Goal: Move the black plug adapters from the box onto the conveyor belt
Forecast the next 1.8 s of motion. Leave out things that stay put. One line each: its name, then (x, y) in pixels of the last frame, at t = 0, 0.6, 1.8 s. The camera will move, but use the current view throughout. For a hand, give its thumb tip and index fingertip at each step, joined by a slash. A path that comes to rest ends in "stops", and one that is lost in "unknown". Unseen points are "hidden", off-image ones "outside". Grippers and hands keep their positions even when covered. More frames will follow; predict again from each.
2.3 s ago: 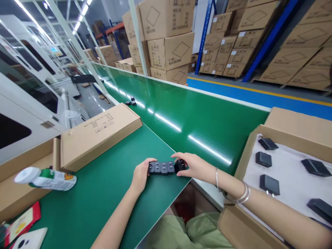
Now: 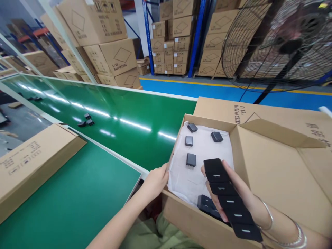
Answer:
row of five black plug adapters: (230, 201) (223, 215) hidden
left hand: (169, 172)/(174, 168) (155, 167)/(160, 168) (176, 169)/(184, 169)
right hand: (217, 164)/(212, 193) (207, 171)/(200, 202) unknown

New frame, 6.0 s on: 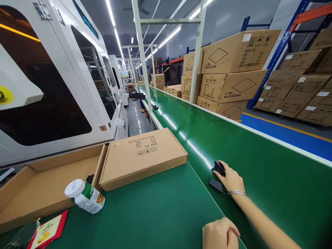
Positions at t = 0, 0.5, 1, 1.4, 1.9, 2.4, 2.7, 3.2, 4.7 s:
bunch of three black plug adapters: (218, 174) (225, 193) (236, 205) (239, 207) hidden hidden hidden hidden hidden
left hand: (230, 226)/(244, 240) (226, 230)/(240, 242) (227, 230)/(240, 242) (227, 231)/(239, 244) (224, 229)/(236, 239) (225, 226)/(231, 233) stops
right hand: (217, 170)/(219, 163) (223, 199)/(220, 182) (248, 220)/(228, 201) (233, 205)/(235, 207) outside unknown

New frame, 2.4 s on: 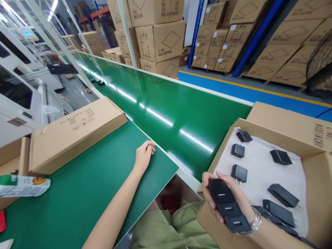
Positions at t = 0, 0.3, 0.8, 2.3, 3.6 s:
bunch of three black plug adapters: (228, 207) (240, 193) (225, 201) (252, 196) hidden
left hand: (151, 146)/(155, 148) (151, 146)/(155, 148) (151, 146)/(155, 148) (213, 193)/(210, 200) (222, 203)/(211, 202)
right hand: (214, 172)/(207, 189) (229, 165)/(221, 178) (219, 203)/(223, 205) (251, 187)/(237, 182) unknown

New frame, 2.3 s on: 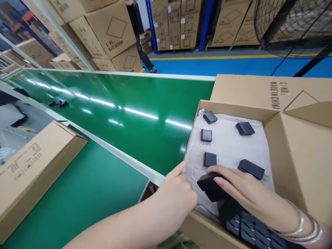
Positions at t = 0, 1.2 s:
left hand: (186, 195)/(183, 205) (194, 205)/(187, 205)

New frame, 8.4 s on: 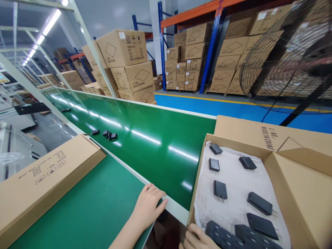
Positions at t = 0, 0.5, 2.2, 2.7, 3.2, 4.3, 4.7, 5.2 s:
black plug adapter: (109, 136) (109, 136) (109, 136) (109, 136) (109, 136) (182, 197) (198, 202) (195, 217)
left hand: (165, 200)/(167, 201) (164, 199)/(166, 201) (167, 199)/(167, 201) (167, 199)/(168, 201) (171, 202)/(169, 202) (169, 200)/(167, 199) stops

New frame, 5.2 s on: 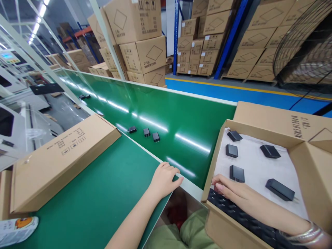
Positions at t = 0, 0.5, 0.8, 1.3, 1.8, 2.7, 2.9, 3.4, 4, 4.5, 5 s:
bunch of three black plug adapters: (146, 132) (146, 132) (146, 132) (158, 134) (163, 137) (169, 148) (169, 151) (230, 200) (289, 246) (284, 233) (244, 192)
left hand: (182, 178)/(180, 178) (178, 170)/(181, 174) (158, 151)/(161, 151) (157, 138)/(157, 135) (143, 141)/(144, 136) (161, 153)/(162, 142) (153, 159)/(158, 154) (155, 159)/(160, 158) (173, 172)/(175, 167) (172, 170)/(174, 165) (173, 169)/(175, 165)
right hand: (216, 185)/(214, 191) (205, 162)/(208, 165) (161, 145)/(164, 138) (180, 145)/(180, 141) (184, 153)/(176, 148) (165, 158)/(164, 144) (162, 156)/(164, 152) (217, 166)/(210, 181) (230, 179)/(225, 200) (229, 177)/(221, 196) (227, 182)/(227, 182)

